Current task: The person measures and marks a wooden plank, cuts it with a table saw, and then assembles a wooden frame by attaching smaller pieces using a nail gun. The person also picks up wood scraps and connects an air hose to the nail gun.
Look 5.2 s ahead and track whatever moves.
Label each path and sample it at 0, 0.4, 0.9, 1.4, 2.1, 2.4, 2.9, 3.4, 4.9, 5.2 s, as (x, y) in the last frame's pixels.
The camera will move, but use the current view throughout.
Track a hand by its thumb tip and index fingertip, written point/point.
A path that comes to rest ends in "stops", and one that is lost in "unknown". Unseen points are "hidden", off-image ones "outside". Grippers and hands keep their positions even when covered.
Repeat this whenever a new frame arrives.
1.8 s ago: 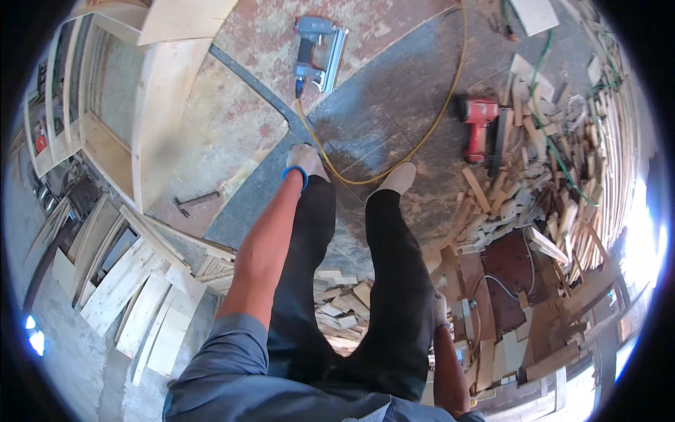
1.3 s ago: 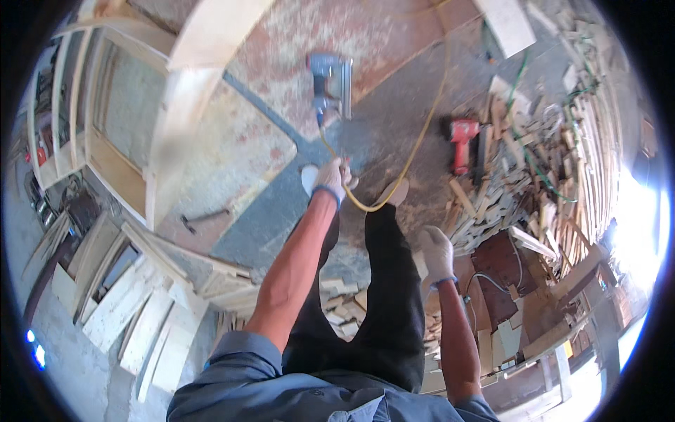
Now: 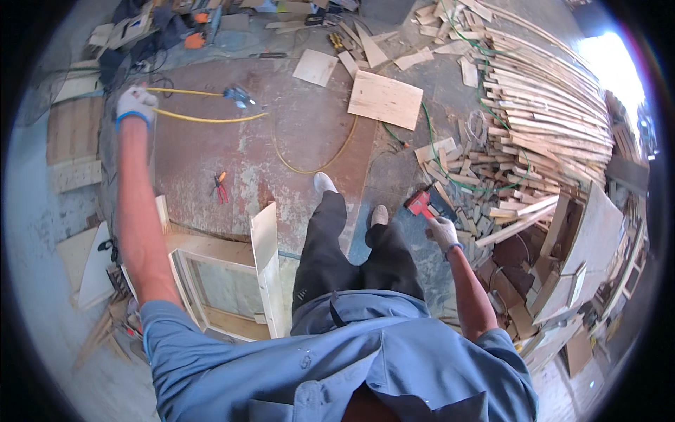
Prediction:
blue nail gun: (238, 97) (220, 48) stops
yellow air hose: (237, 119) (245, 103) (289, 102) stops
green air hose: (439, 164) (439, 164) (439, 164) (439, 164) (437, 162) (433, 106) (427, 185) (416, 203) (421, 209) (444, 245)
rectangular plywood sheet: (385, 100) (385, 100) (385, 100) (385, 100) (385, 100) (395, 83) (400, 73) (391, 101) stops
red nail gun: (425, 205) (425, 205) (425, 205) (425, 205) (425, 205) (425, 205) (425, 205) (425, 205) (415, 239) (412, 289)
left hand: (132, 88)/(140, 83) (124, 53)/(137, 47) (359, 199)/(364, 199) (365, 189)/(369, 192) (357, 163)/(361, 165) (364, 177)/(367, 179) (379, 187)/(388, 196) (353, 231)/(349, 218) (349, 210)/(357, 210) (350, 119)/(367, 112)
right hand: (430, 218)/(427, 224) (401, 197)/(399, 204) (388, 146)/(394, 145) (357, 153)/(362, 156) (388, 141)/(394, 143) (447, 114)/(445, 120) (369, 224)/(365, 226) (371, 258)/(370, 258) (405, 249)/(407, 249) (400, 299)/(403, 302)

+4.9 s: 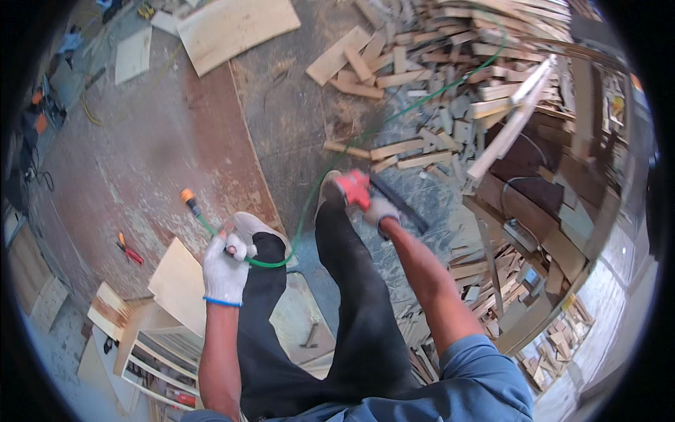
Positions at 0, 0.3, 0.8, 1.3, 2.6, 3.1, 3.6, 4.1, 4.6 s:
green air hose: (329, 169) hidden (252, 323) (273, 412) (309, 413) (306, 408) (333, 420) (318, 411) (326, 408)
red nail gun: (371, 198) (396, 273) (402, 286) (434, 295) outside outside outside outside (265, 365)
right hand: (366, 213)/(370, 211) (388, 289)/(395, 287) (397, 300)/(404, 298) (423, 324)/(423, 322) outside outside outside outside (274, 380)/(275, 380)

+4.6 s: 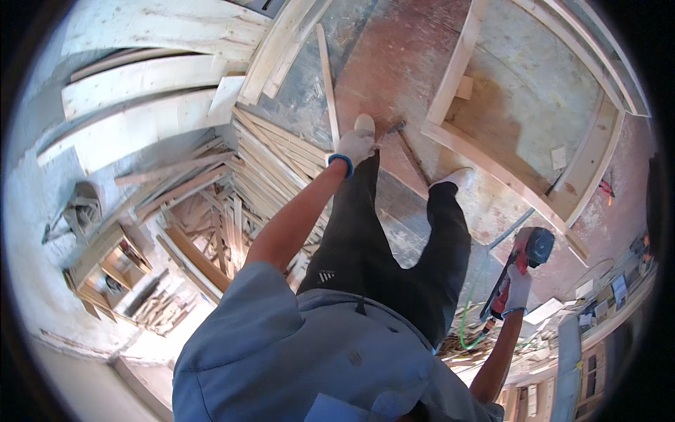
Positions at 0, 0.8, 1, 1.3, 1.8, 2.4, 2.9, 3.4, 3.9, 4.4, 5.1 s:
green air hose: (464, 327) (482, 277) stops
red nail gun: (519, 269) (475, 229) (471, 224) hidden hidden hidden hidden hidden (462, 168) hidden hidden
long wooden plank with holes: (280, 44) (280, 44) (280, 44) (290, 24) (301, 27) outside (416, 36) (425, 41) (435, 14) (512, 77) (537, 92)
left hand: (375, 147)/(374, 143) (320, 64)/(316, 65) (307, 50)/(299, 48) (282, 42)/(272, 38) (283, 51)/(277, 42) (313, 31)/(308, 22) (364, 38)/(368, 24) (365, 47)/(367, 37) (404, 22)/(410, 13) (519, 76)/(514, 72) (525, 59)/(511, 44)
right hand: (510, 266)/(510, 271) (460, 229)/(457, 231) (461, 220)/(458, 222) (464, 215)/(461, 217) (470, 216)/(466, 217) (517, 204)/(514, 203) (462, 38)/(476, 38) (467, 33)/(469, 30) (491, 78)/(499, 77) (523, 90)/(513, 82) (558, 122)/(551, 118)

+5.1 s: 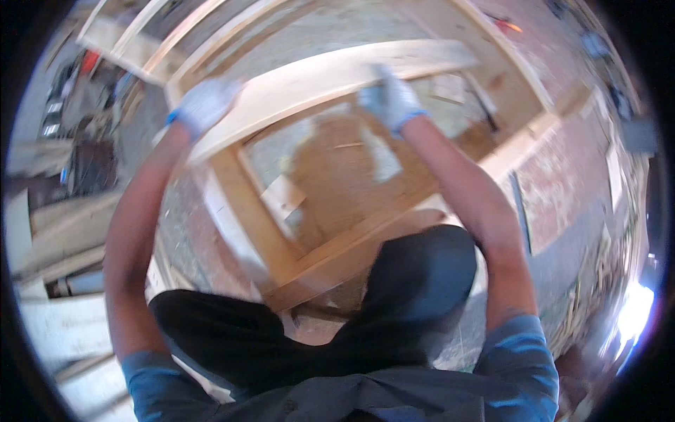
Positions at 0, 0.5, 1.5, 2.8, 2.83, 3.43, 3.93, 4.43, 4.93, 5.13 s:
long wooden plank with holes: (316, 82) (333, 72) (356, 97) (286, 147) (285, 146) (284, 155) (282, 158) (285, 157) (343, 115) (350, 115)
small square wood block: (283, 196) (283, 196) (283, 196) (272, 194) (271, 194) (253, 193) (255, 194) hidden hidden hidden
left hand: (248, 82)/(237, 94) (283, 54)/(273, 66) (294, 104)/(295, 110) (319, 108)/(313, 109) (320, 108)/(314, 110) (320, 114)/(315, 115) (324, 115)/(320, 123) (323, 116)/(319, 125) (308, 120)/(305, 122) (322, 110)/(319, 109)
right hand: (379, 66)/(370, 76) (394, 72)/(383, 83) (381, 84)/(374, 94) (287, 202)/(296, 197) (286, 202)/(296, 199) (270, 201)/(270, 195) (269, 197)/(261, 190) (262, 187)/(260, 183) (357, 172)/(362, 174) (432, 113)/(443, 120)

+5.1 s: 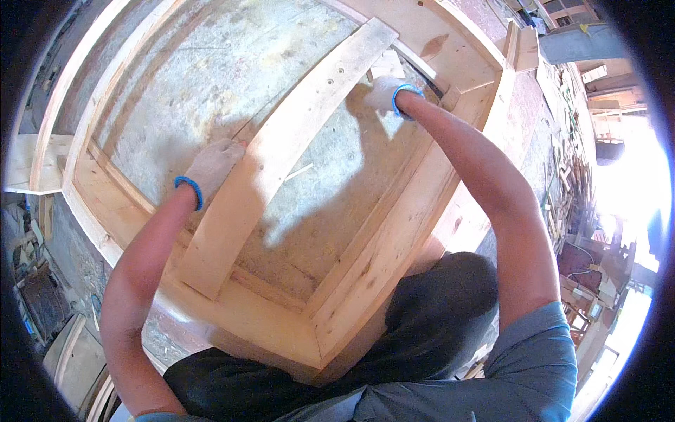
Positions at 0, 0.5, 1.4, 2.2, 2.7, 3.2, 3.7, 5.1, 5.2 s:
long wooden plank with holes: (280, 142) (293, 132) (301, 129) (297, 124) (303, 117) (296, 119) stops
left hand: (247, 151)/(240, 149) (277, 135)/(262, 144) (276, 137)/(262, 148) (274, 136)/(260, 150) (274, 130)/(259, 145) (273, 130)/(254, 146) (271, 132)/(251, 149) (269, 133)/(254, 145) (268, 132)/(255, 145)
right hand: (364, 101)/(376, 103) (368, 87)/(394, 72) (377, 65)/(393, 55) (385, 37)/(379, 43) (391, 56)/(402, 63) (367, 76)/(390, 63) (384, 50)/(394, 45) (404, 55)/(408, 51) (402, 51)/(405, 48)

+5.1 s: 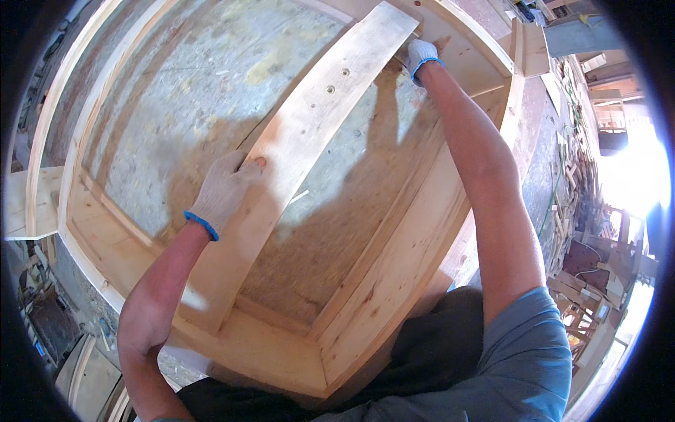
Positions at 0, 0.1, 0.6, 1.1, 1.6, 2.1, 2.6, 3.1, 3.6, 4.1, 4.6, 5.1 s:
green air hose: hidden hidden hidden hidden hidden hidden (519, 300) (519, 300) (519, 300) (518, 357) outside outside
red nail gun: hidden hidden hidden hidden hidden hidden (440, 294) (435, 292) (436, 294) (456, 368) (343, 404) (337, 387)
long wooden plank with holes: (290, 148) (292, 147) (295, 147) (293, 148) (293, 154) (272, 178) (230, 263) stops
left hand: (261, 160)/(247, 172) (261, 160)/(248, 172) (266, 161)/(261, 162) (265, 161)/(258, 162) (262, 160)/(250, 167) (271, 154)/(255, 159) (207, 148)/(212, 150) (173, 280)/(171, 269) (174, 282)/(173, 275) (192, 279)/(189, 273) (193, 271)/(190, 266) (196, 276)/(193, 253)
right hand: (407, 59)/(410, 54) (405, 54)/(408, 50) (396, 48)/(397, 43) (419, 20)/(420, 18) (343, 28)/(358, 19) (425, 64)/(432, 41) (433, 294)/(444, 278) (423, 303)/(428, 297) (413, 309)/(427, 302) (443, 387)/(448, 384) (336, 418)/(341, 419) (320, 385)/(330, 384)

